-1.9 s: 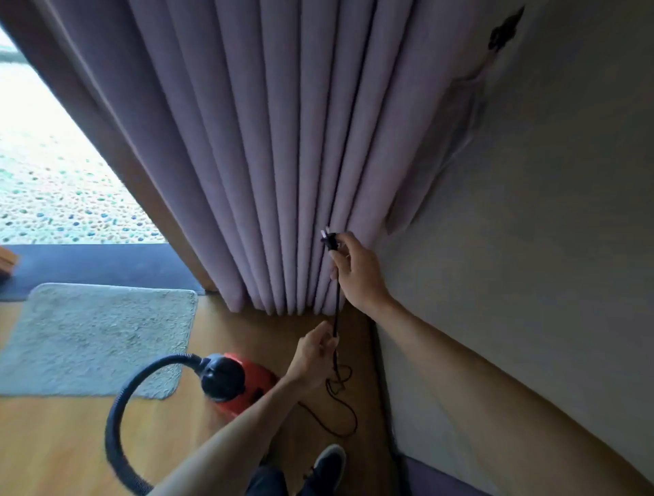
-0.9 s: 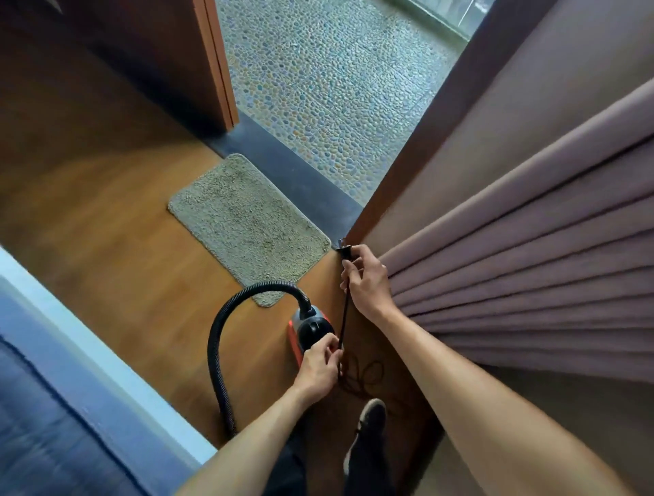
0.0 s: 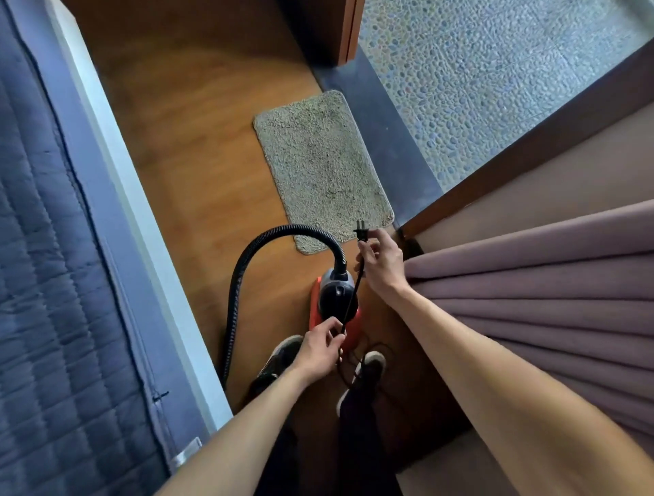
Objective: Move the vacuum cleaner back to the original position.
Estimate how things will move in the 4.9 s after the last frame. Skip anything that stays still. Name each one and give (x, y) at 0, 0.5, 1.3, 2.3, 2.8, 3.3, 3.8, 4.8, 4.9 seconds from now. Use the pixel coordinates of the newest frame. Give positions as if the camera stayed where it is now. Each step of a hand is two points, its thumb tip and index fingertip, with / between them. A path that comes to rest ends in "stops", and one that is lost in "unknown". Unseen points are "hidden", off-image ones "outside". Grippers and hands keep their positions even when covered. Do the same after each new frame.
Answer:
red vacuum cleaner: (335, 306) (335, 306) (335, 306) (335, 306) (335, 306) (331, 310) (332, 311) (342, 277) (338, 263)
black ribbed vacuum hose: (239, 268) (239, 268) (239, 268) (239, 268) (256, 248) (260, 250) (261, 253) (233, 197) (220, 178)
black power cord with plug: (348, 309) (342, 331) (338, 330) (327, 345) (323, 348) (324, 353) (325, 357) (332, 328) (328, 315)
left hand: (343, 334)/(346, 337) (339, 347)/(342, 346) (334, 340)/(337, 340) (254, 303)/(247, 303) (248, 283)/(238, 274) (245, 289)/(239, 283) (251, 289)/(245, 288) (239, 239)/(232, 235) (230, 222)/(223, 219)
right hand: (361, 243)/(361, 240) (353, 272)/(353, 269) (345, 284)/(346, 281) (338, 283)/(344, 283) (339, 284)/(345, 283) (337, 285)/(347, 285) (336, 293)/(345, 295) (346, 242)/(357, 244) (342, 223)/(356, 228)

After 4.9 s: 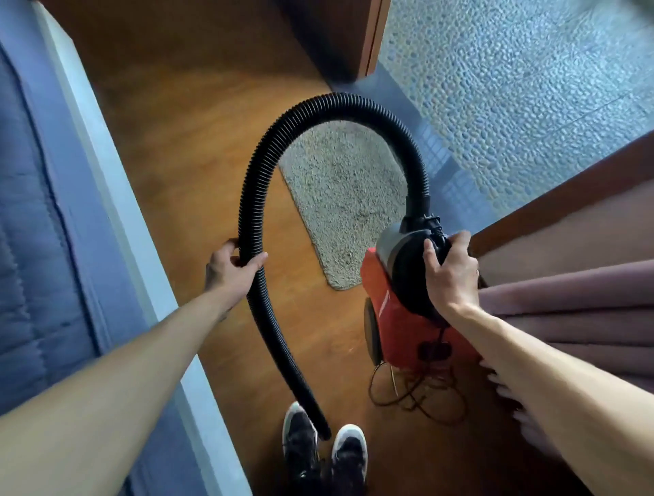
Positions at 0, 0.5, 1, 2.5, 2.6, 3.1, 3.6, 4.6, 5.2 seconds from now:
red vacuum cleaner: (411, 299) (488, 20) hidden hidden hidden hidden hidden outside outside
black ribbed vacuum hose: (255, 184) outside hidden hidden hidden hidden hidden hidden outside
black power cord with plug: (421, 380) (552, 174) hidden hidden hidden hidden outside outside outside
left hand: (265, 249)/(253, 245) outside unknown
right hand: (429, 240)/(447, 247) outside unknown

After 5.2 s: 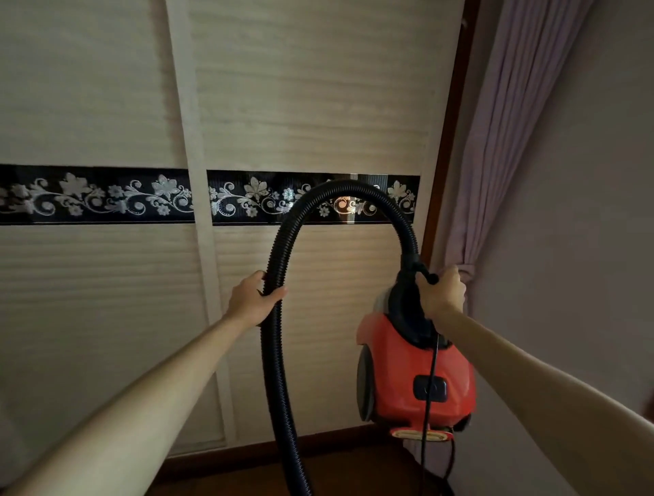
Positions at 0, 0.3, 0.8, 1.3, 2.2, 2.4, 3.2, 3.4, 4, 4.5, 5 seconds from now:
red vacuum cleaner: (414, 358) (411, 327) (440, 316) (427, 335) (405, 416) (408, 428) (407, 465) (405, 476) (408, 494) outside outside
black ribbed vacuum hose: (277, 266) (312, 249) (358, 240) (390, 252) (422, 329) (423, 345) (418, 403) (417, 411) (416, 429) (414, 438) (412, 431)
black power cord with plug: (426, 419) (417, 371) (440, 359) (400, 374) (352, 431) (358, 442) (374, 481) (370, 494) outside outside outside
left hand: (289, 285)/(276, 287) (318, 267)/(312, 266) (362, 255)/(357, 255) (389, 261)/(390, 259) (416, 337)/(419, 335) (417, 352)/(418, 351) (404, 412)/(405, 408) (403, 421)/(405, 417) (403, 444)/(404, 438) (402, 449)/(402, 442) (408, 442)/(407, 432)
right hand: (420, 275)/(436, 280) (422, 259)/(435, 263) (456, 259)/(465, 265) (465, 288)/(473, 296) (453, 400)/(459, 411) (452, 417)/(456, 427) (438, 466)/(440, 473) (433, 474)/(436, 484) (430, 493)/outside outside outside

